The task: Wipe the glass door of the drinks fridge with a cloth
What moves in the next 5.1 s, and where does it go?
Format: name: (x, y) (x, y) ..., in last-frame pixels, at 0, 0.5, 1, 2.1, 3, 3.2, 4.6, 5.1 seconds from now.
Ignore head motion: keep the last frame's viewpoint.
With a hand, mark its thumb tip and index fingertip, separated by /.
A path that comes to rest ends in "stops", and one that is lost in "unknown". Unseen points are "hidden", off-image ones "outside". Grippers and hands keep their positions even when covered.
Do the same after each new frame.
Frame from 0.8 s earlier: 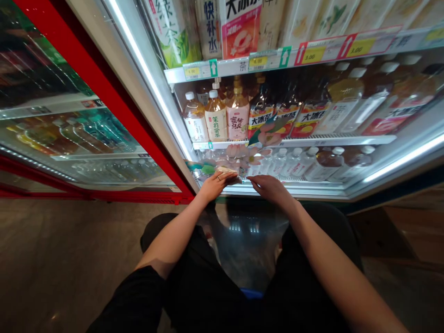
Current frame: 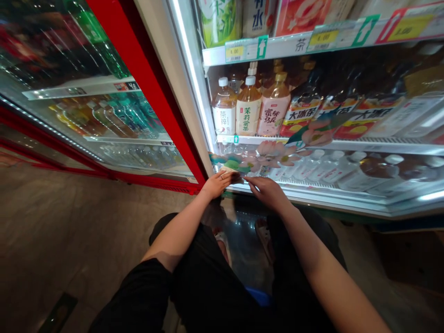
crumpled beige cloth: (229, 173) (223, 171) (218, 168) hidden (213, 171) (218, 174) (234, 181) (241, 182)
small thin dark scraper tool: (249, 182) (250, 184) (250, 184) (246, 182) (249, 183) (251, 182) (267, 186) (271, 188)
left hand: (224, 189)/(233, 182) (217, 187)/(232, 175) (211, 177)/(222, 168) unknown
right hand: (250, 184)/(242, 178) (250, 187)/(242, 182) (249, 185)/(241, 181) (246, 185)/(238, 180) (249, 184)/(241, 180) (251, 184)/(243, 180) (271, 190)/(262, 185) (275, 193)/(267, 188)

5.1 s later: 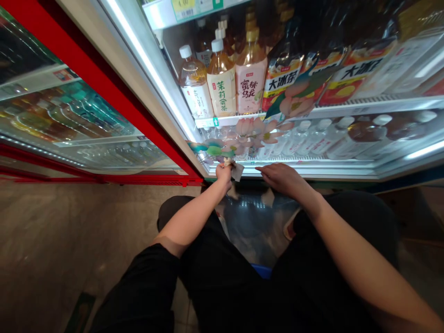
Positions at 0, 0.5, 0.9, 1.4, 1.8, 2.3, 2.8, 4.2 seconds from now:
crumpled beige cloth: (230, 167) (237, 167) (240, 164) (236, 166) (239, 166) (242, 163) (253, 162) (261, 163)
small thin dark scraper tool: (259, 169) (257, 170) (232, 167) (218, 158) (221, 155) (226, 155) (230, 159) (234, 169)
right hand: (263, 174)/(255, 170) (255, 174)/(250, 170) (239, 162)/(238, 166) (237, 156)/(238, 157) (238, 161)/(241, 161) (240, 160)/(245, 159) (252, 159)/(256, 158) (260, 159)/(264, 158)

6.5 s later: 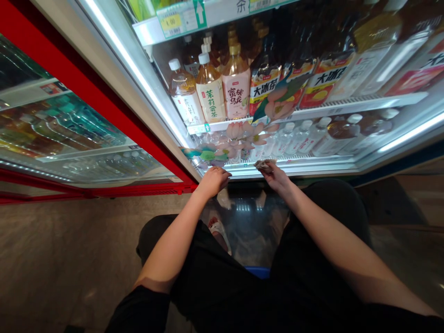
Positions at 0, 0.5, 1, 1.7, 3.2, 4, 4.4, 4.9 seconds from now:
crumpled beige cloth: (264, 166) (262, 167) (263, 166) (266, 165) (267, 164) (269, 163) (272, 165) (280, 164)
left hand: (228, 178)/(231, 177) (228, 179)/(230, 178) (227, 180)/(230, 179) (226, 180)/(230, 179) (227, 181)/(229, 179) (232, 179)/(234, 179) (235, 179)/(237, 178) (244, 176)/(245, 175)
right hand: (263, 161)/(267, 161) (260, 162)/(265, 162) (263, 161)/(267, 161) (267, 159)/(270, 160) (268, 158)/(271, 159) (271, 158)/(273, 158) (275, 159)/(278, 158) (281, 158)/(285, 159)

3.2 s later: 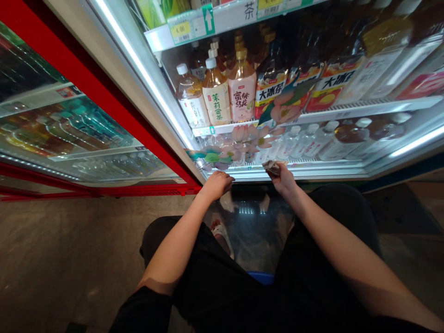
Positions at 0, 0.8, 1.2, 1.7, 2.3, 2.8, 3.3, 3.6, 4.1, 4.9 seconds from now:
crumpled beige cloth: (272, 167) (274, 167) (277, 168) (285, 168) (293, 165) (302, 166) (305, 165) (307, 163) (312, 163) (317, 162)
left hand: (231, 183)/(233, 182) (236, 182)/(238, 182) (239, 181)/(241, 181) (248, 179)/(249, 178) (256, 179)/(258, 178) (263, 178)/(264, 179) stops
right hand: (273, 161)/(276, 162) (276, 161)/(278, 161) (280, 162)/(283, 162) (286, 161)/(290, 162) (294, 160)/(300, 161) (303, 162)/(312, 163) (307, 161)/(315, 162) (309, 158)/(317, 160) (316, 158)/(322, 161) (320, 156)/(328, 160)

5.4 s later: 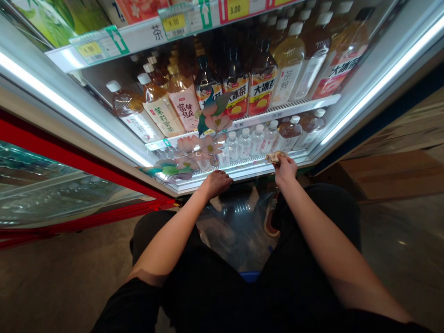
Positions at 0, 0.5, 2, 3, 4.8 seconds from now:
crumpled beige cloth: (275, 158) (273, 157) (271, 156) (279, 155) (317, 148)
left hand: (229, 183)/(230, 183) (228, 183)/(230, 182) (229, 182)/(230, 183) (234, 179)/(238, 177) (279, 167)/(282, 166)
right hand: (275, 151)/(283, 156) (274, 150)/(282, 156) (273, 151)/(280, 155) (279, 149)/(287, 154) (315, 136)/(322, 141)

